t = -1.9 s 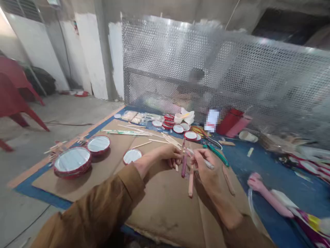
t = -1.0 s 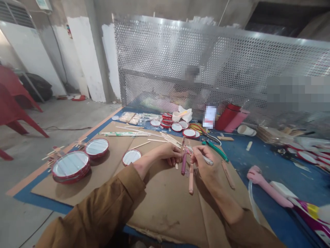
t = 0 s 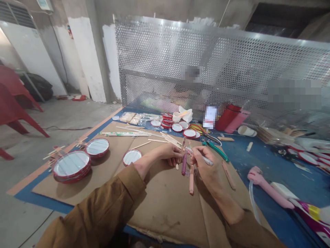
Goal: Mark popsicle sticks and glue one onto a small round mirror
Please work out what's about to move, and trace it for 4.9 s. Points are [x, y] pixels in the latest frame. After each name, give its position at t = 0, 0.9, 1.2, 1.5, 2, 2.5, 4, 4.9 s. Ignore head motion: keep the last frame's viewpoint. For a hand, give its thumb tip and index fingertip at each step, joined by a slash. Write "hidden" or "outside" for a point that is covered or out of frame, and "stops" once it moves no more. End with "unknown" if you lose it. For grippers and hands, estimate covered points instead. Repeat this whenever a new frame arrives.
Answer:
left hand: [186, 158]/[181, 161] [184, 158]/[181, 161] [184, 159]/[181, 161] [180, 158]/[181, 161] stops
right hand: [193, 148]/[192, 154] [193, 147]/[193, 154] [192, 148]/[192, 152] [192, 146]/[192, 152] [194, 146]/[194, 152] [191, 147]/[191, 154] [193, 147]/[193, 151] [196, 146]/[196, 147]

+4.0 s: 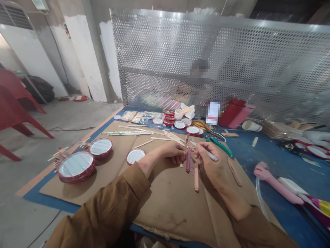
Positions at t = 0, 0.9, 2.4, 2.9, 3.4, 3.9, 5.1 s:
left hand: [182, 156]/[184, 159] [185, 156]/[184, 159] [189, 156]/[184, 158] [187, 155]/[184, 158] [188, 154]/[183, 158] [187, 155]/[184, 158] [186, 155]/[184, 158]

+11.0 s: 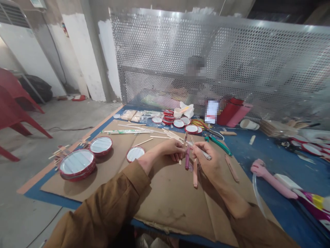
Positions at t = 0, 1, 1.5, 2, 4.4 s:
grey-white marker: [202, 152] [202, 152] [202, 152] [201, 152] [220, 167]

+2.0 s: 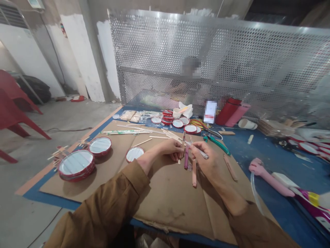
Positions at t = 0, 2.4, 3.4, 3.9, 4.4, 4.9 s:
red thermos body: [227, 114] [227, 114] [225, 111] [233, 107] [244, 102] [235, 172]
red and silver thermos lid: [235, 102] [235, 102] [233, 98] [243, 93] [257, 87] [274, 115]
grey-white marker: [200, 152] [218, 166] stops
brown-tinted popsicle stick: [183, 141] hidden [164, 154] stops

